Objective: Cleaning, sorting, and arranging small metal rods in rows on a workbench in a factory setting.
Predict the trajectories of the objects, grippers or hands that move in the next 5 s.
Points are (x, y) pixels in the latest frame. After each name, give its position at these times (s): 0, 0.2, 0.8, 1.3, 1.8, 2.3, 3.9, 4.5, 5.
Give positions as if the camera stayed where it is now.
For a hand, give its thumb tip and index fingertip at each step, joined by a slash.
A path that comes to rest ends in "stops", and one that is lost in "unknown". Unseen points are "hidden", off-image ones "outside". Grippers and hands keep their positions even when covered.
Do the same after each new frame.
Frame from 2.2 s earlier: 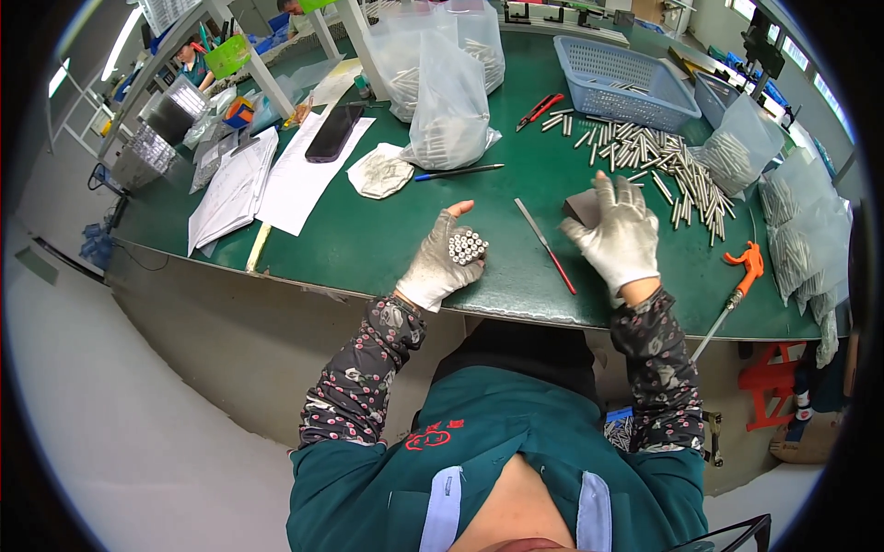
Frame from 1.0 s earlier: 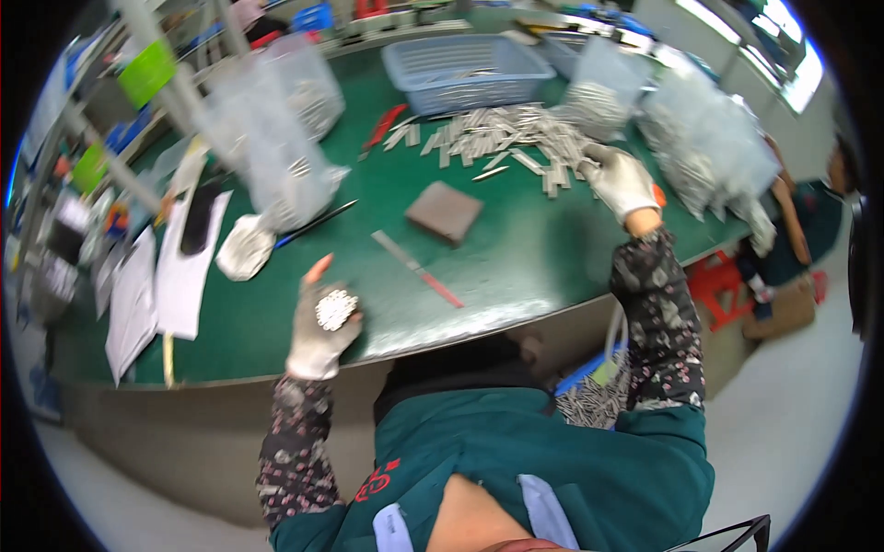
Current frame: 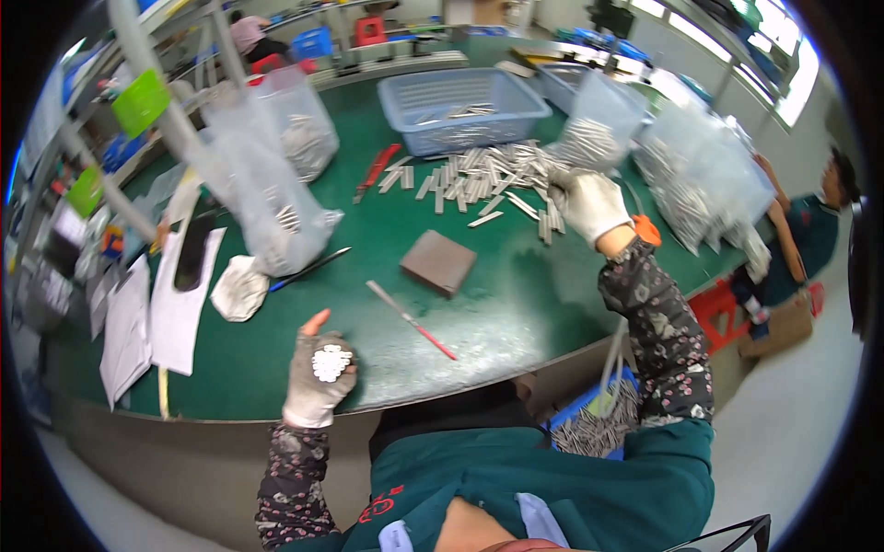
bundle of metal rods: (330, 363) (338, 368) (351, 377) (349, 354) (342, 348) (342, 347) (348, 352) stops
red utility knife: (377, 170) (377, 170) (369, 180) (400, 318) (379, 373) (376, 375) (413, 414) (397, 427) (411, 424)
left hand: (358, 372)/(322, 312) (362, 378)/(332, 318) (371, 389)/(344, 322) (368, 369)/(341, 305) (362, 361)/(339, 301) (364, 359)/(340, 302) (372, 363)/(345, 312) (377, 369)/(345, 312) (367, 362)/(346, 312)
right hand: (550, 192)/(549, 187) (435, 188)/(426, 183) (378, 176)/(375, 175) (420, 326)/(402, 295) (391, 375)/(373, 346) (384, 378)/(363, 348) (375, 387)/(359, 360) (360, 395)/(345, 366) (372, 389)/(355, 360)

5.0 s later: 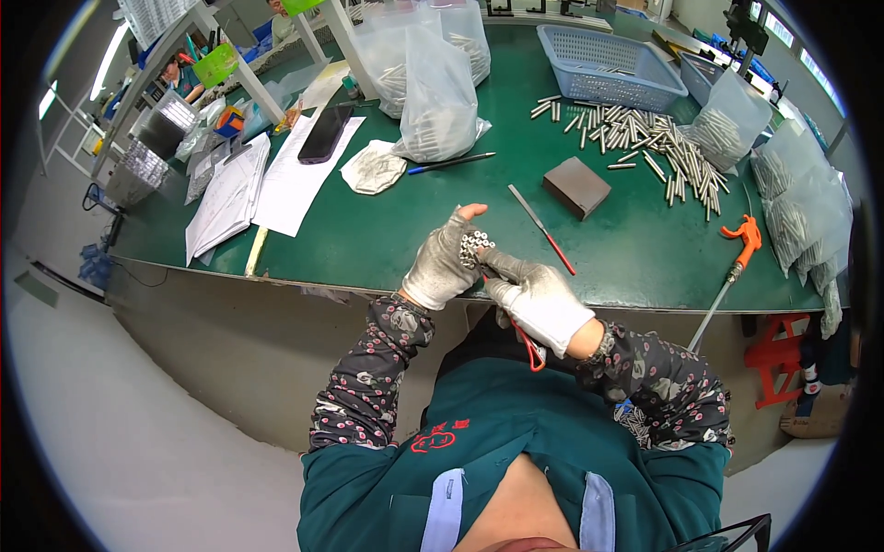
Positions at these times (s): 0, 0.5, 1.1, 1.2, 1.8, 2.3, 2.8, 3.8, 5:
red utility knife: (518, 327) (489, 333) (480, 313) (488, 301) (532, 226) (503, 238) (499, 238) (410, 199) (493, 139)
left hand: (486, 263)/(483, 209) (491, 278)/(485, 209) (487, 277)/(485, 211) (488, 280)/(490, 212) (484, 267)/(484, 206) (482, 266)/(485, 206) (484, 264)/(486, 208) (481, 274)/(485, 238) (487, 266)/(483, 212)
right hand: (491, 283)/(479, 255) (472, 292)/(464, 269) (471, 266)/(464, 270) (479, 260)/(475, 271) (538, 238)/(531, 215) (505, 245)/(528, 235) (503, 243)/(517, 229) (467, 215)/(441, 193) (554, 206)/(559, 168)

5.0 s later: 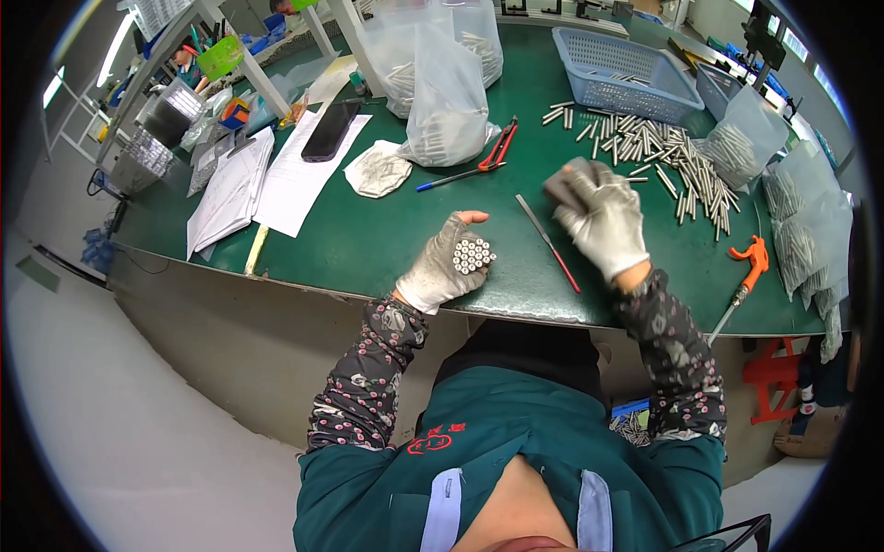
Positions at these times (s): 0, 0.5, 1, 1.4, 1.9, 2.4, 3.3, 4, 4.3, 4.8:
bundle of metal rods: (472, 255) (476, 257) (471, 256) (470, 257) (469, 250) (385, 168) hidden hidden hidden hidden
brown sanding block: (570, 186) (509, 194) (514, 193) (589, 216) (559, 200) (596, 231) stops
red-handled metal file: (547, 243) (547, 243) (547, 243) (547, 243) (547, 243) (547, 243) (547, 243) (547, 243) (547, 243) (539, 261)
left hand: (486, 276)/(485, 220) (488, 282)/(473, 197) (482, 276)/(469, 192) (481, 282)/(472, 198) (482, 275)/(478, 207) (383, 148)/(379, 137) (433, 125)/(430, 117) (437, 135)/(471, 108) (534, 256)/(550, 241) (522, 258)/(531, 252)
right hand: (558, 218)/(566, 178) (491, 234)/(494, 213) (499, 231)/(495, 207) (587, 234)/(590, 204) (553, 224)/(558, 194) (539, 154)/(518, 107) (506, 80)/(498, 75) (665, 335)/(664, 312) (733, 473)/(757, 417) (740, 283)/(746, 272)

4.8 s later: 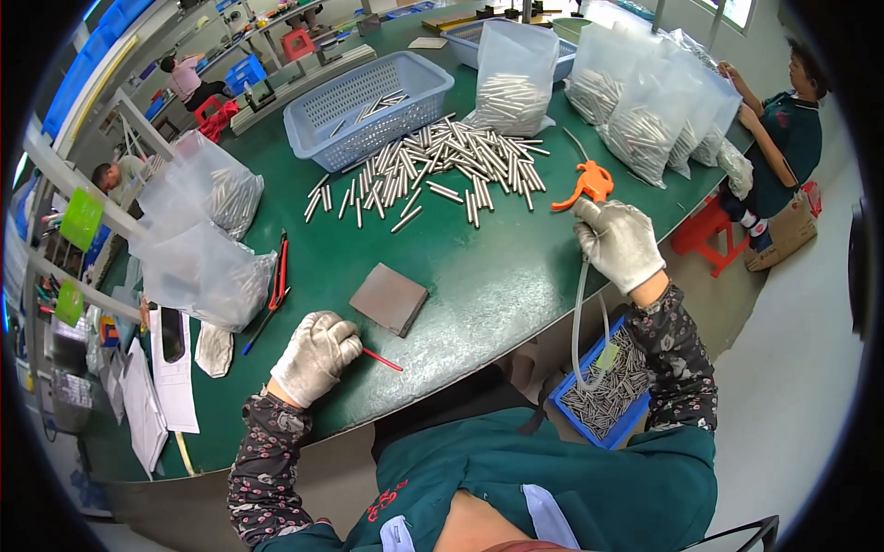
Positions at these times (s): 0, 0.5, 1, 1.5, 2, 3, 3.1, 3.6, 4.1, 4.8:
brown sanding block: (388, 298) (388, 298) (388, 298) (404, 289) (347, 266) (261, 229) stops
red-handled metal file: (363, 351) (335, 328) (317, 267) (295, 359) stops
batch of loose metal rods: hidden hidden hidden hidden hidden (392, 214) (392, 230) (395, 300) (402, 309) (400, 306)
left hand: (349, 357)/(352, 347) (318, 328)/(321, 319) (313, 281)/(316, 268) (416, 328)/(397, 255) (283, 213)/(272, 199) (394, 251)/(380, 216) (395, 270)/(379, 232) (399, 338)/(377, 291) (408, 371)/(381, 307) (450, 334)/(435, 310)
right hand: (582, 229)/(583, 214) (578, 220)/(572, 201) (581, 222)/(574, 199) (511, 211)/(498, 191) (503, 216)/(494, 197) (394, 260)/(385, 215) (397, 279)/(386, 232) (410, 345)/(394, 304) (472, 320)/(460, 298) (478, 316)/(467, 302)

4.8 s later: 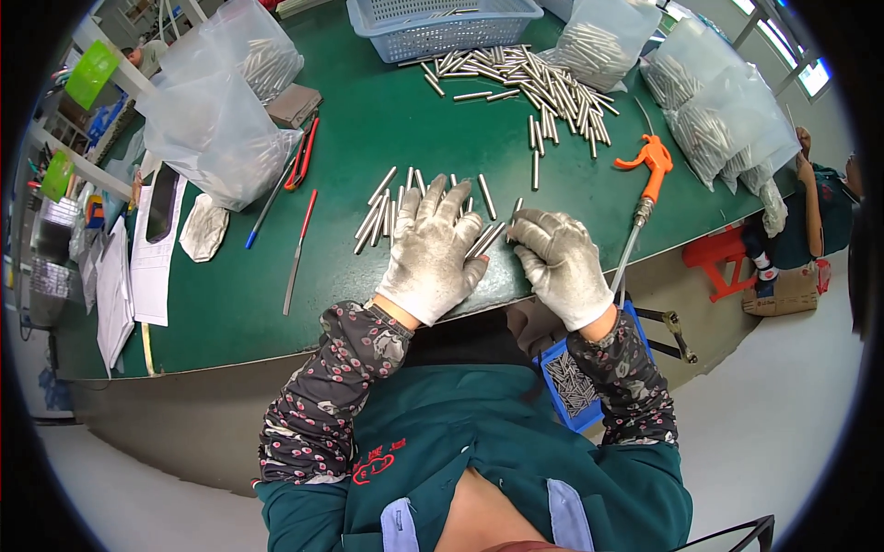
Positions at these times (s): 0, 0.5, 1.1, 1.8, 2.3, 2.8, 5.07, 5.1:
batch of loose metal rods: (435, 217) (439, 218) (463, 223) (462, 223) (437, 217) (444, 215) (442, 236) (443, 237)
left hand: (480, 262)/(472, 231) (490, 261)/(472, 242) (465, 225)/(475, 190) (464, 254)/(458, 207) (476, 238)/(477, 224) (457, 232)/(441, 180) (450, 272)/(446, 211) (450, 272)/(447, 211)
right hand: (519, 248)/(511, 230) (520, 249)/(518, 216) (492, 269)/(500, 236) (488, 252)/(495, 204) (532, 234)/(526, 203) (495, 227)/(497, 197) (480, 213)/(478, 198) (481, 216)/(477, 200)

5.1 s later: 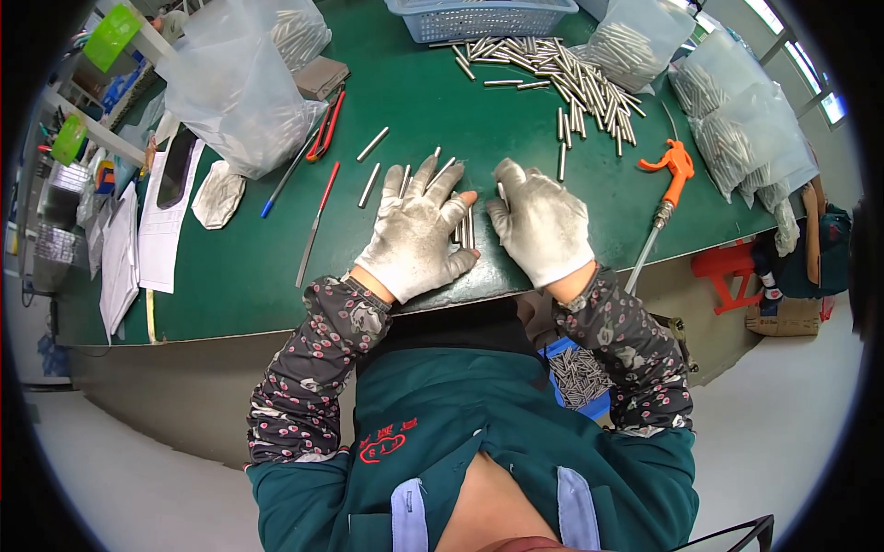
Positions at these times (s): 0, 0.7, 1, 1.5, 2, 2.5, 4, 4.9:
batch of loose metal rods: (466, 221) (484, 217) (476, 216) (470, 221) (475, 221) (487, 222) (456, 229) (431, 235)
left hand: (468, 257)/(470, 195) (453, 260)/(439, 200) (465, 255)/(456, 193) (456, 260)/(454, 194) (469, 255)/(452, 210) (486, 246)/(466, 207) (449, 288)/(437, 228) (433, 266)/(413, 223)
right hand: (505, 204)/(502, 187) (556, 250)/(560, 209) (515, 238)/(524, 191) (487, 245)/(491, 201) (482, 254)/(491, 194) (514, 248)/(524, 201) (485, 257)/(486, 217) (469, 215)/(465, 203)

